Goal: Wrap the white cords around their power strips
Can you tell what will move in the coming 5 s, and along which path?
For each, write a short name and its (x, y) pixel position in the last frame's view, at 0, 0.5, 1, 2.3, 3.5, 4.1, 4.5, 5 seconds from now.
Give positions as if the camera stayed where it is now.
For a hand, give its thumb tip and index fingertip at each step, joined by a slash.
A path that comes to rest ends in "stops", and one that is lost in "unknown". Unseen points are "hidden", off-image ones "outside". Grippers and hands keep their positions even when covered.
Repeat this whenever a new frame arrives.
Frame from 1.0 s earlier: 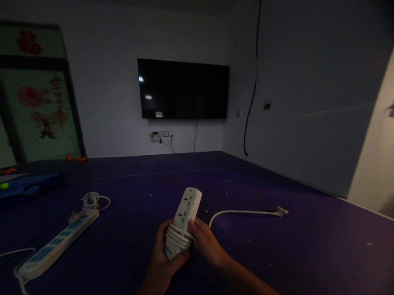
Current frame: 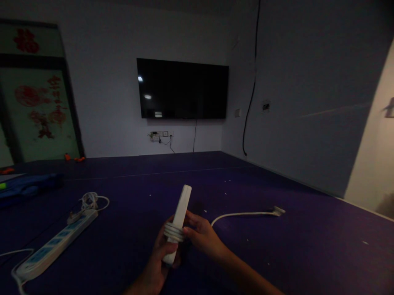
left hand: (176, 243)/(174, 220) (172, 242)/(181, 238) (179, 240)/(175, 222) (166, 225)/(186, 236) (177, 240)/(173, 223) (174, 239)/(175, 220) (190, 259)/(176, 222) (185, 248)/(180, 228)
right hand: (183, 232)/(176, 215) (183, 232)/(182, 206) (181, 231)/(187, 204) (184, 234)/(178, 223) (182, 228)/(181, 219) (184, 234)/(178, 218) (181, 232)/(182, 213) (184, 233)/(179, 212)

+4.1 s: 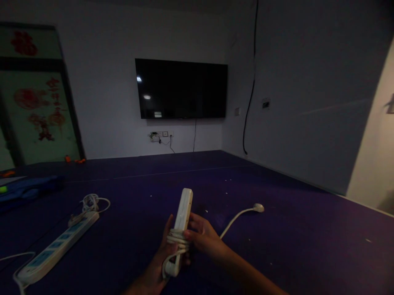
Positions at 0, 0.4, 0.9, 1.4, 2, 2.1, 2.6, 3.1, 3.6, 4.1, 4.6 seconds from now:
left hand: (175, 241)/(177, 221) (192, 260)/(177, 222) (187, 249)/(182, 229) (185, 251)/(185, 229) (182, 249)/(181, 226) (182, 247)/(176, 222) (191, 251)/(169, 217) (183, 247)/(168, 218) (183, 248)/(171, 226) (179, 247)/(169, 218) (176, 244)/(176, 228)

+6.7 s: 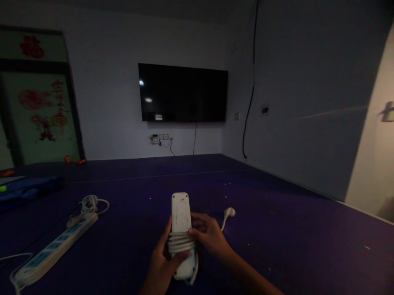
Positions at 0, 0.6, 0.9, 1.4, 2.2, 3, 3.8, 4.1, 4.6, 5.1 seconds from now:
left hand: (186, 250)/(171, 220) (182, 250)/(175, 221) (180, 243)/(169, 218) (188, 257)/(174, 224) (176, 245)/(176, 226) (187, 255)/(176, 232) (178, 248)/(184, 243) (176, 245)/(183, 244) (191, 264)/(168, 224) (189, 257)/(170, 222)
right hand: (187, 232)/(186, 215) (192, 233)/(181, 226) (189, 227)/(182, 219) (184, 230)/(179, 220) (186, 223)/(180, 220) (182, 237)/(185, 210) (187, 235)/(182, 220) (186, 236)/(182, 218) (183, 234)/(183, 218) (182, 236)/(183, 215)

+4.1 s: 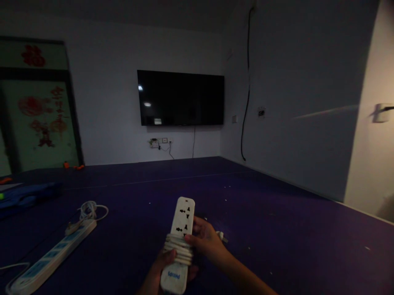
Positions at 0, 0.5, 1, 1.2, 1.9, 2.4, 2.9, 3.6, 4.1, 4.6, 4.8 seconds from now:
short white power strip with cord: (179, 243) (182, 237) (181, 237) (180, 237) (179, 237) (179, 242) (177, 239) (176, 241) (175, 243) (185, 236) (184, 252)
left hand: (176, 250)/(183, 249) (192, 269)/(168, 229) (189, 263)/(170, 227) (191, 263)/(171, 229) (189, 265)/(171, 232) (179, 260)/(176, 237) (171, 246)/(178, 252) (164, 248)/(181, 261) (158, 245)/(181, 253) (163, 235)/(182, 234) (170, 240)/(178, 234)
right hand: (186, 240)/(181, 222) (183, 239)/(183, 222) (182, 240)/(183, 219) (183, 240)/(182, 219) (187, 230)/(181, 230) (189, 226)/(194, 244) (187, 230)/(187, 243) (187, 246)/(178, 234) (187, 263)/(177, 241) (188, 248)/(183, 227) (194, 243)/(183, 236)

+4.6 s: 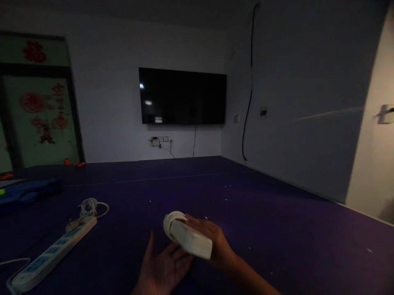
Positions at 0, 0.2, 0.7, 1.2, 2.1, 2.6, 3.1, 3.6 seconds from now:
short white power strip with cord: (186, 235) (185, 250) (179, 256) (175, 252) (175, 247) (189, 234) (237, 211) (236, 211)
left hand: (164, 233)/(183, 233) (171, 238)/(179, 233) (182, 254)/(179, 236) (175, 246)/(172, 235) (177, 242)/(172, 228) (181, 242)/(164, 222) (180, 239)/(167, 222) (176, 234)/(168, 224)
right hand: (189, 247)/(184, 225) (195, 242)/(184, 235) (196, 243)/(184, 239) (191, 247)/(196, 206) (181, 246)/(182, 234) (193, 224)/(194, 221) (238, 205)/(242, 208) (239, 206)/(240, 210)

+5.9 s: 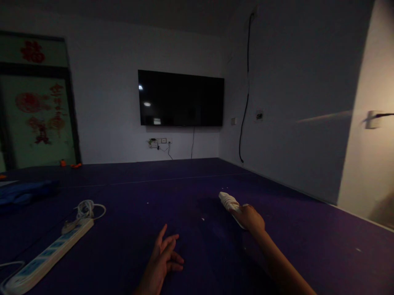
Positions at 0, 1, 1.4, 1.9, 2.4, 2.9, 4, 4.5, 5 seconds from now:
left hand: (173, 236)/(165, 225) (174, 237)/(166, 226) (174, 236)/(166, 226) (174, 237)/(166, 226) (174, 237)/(166, 226) (174, 236)/(166, 226) (166, 237)/(167, 230) (170, 240)/(171, 234) (174, 242)/(176, 235)

